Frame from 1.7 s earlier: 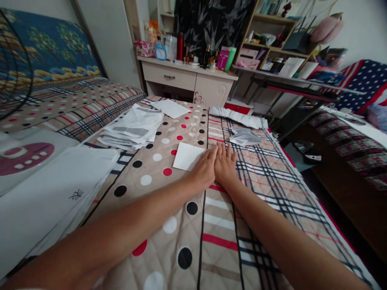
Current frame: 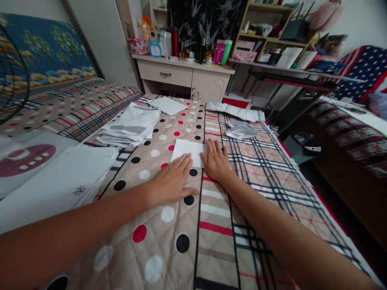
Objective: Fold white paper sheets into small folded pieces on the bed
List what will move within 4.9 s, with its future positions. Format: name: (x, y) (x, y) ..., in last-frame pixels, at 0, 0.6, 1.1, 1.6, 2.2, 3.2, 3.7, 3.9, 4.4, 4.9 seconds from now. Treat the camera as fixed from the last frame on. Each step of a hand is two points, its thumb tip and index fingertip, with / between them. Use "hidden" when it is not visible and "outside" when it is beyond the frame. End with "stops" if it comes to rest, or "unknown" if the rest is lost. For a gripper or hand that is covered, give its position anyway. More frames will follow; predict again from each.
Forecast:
white folded paper sheet: (192, 153) (194, 153) (201, 153) (195, 159) (194, 149) (196, 146) (197, 142) (196, 143) (198, 144) (199, 145)
left hand: (199, 192)/(193, 161) (174, 160)/(184, 158) (190, 162)/(202, 158) (188, 171)/(198, 170) (190, 159)/(191, 158) (188, 144)/(185, 145) (191, 140)/(187, 143) (190, 140)/(187, 143) (189, 138)/(187, 144) (189, 139)/(188, 139)
right hand: (202, 153)/(207, 141) (202, 152)/(209, 139) (202, 155)/(195, 153) (203, 164)/(194, 156) (204, 155)/(202, 159) (204, 144)/(208, 149) (204, 141)/(209, 144) (208, 138)/(208, 144) (209, 138)/(211, 141) (211, 137)/(213, 140)

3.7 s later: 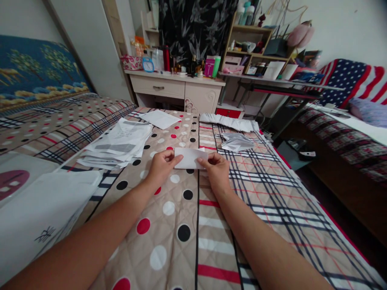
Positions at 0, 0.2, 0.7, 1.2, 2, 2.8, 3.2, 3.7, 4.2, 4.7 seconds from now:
right hand: (199, 158)/(204, 161) (202, 154)/(203, 161) (204, 154)/(205, 157) (206, 153)/(208, 156) (207, 153)/(208, 156) (208, 153)/(210, 156) (207, 154)/(210, 155) (207, 154)/(209, 155) (208, 153)/(211, 156) (208, 153)/(215, 155)

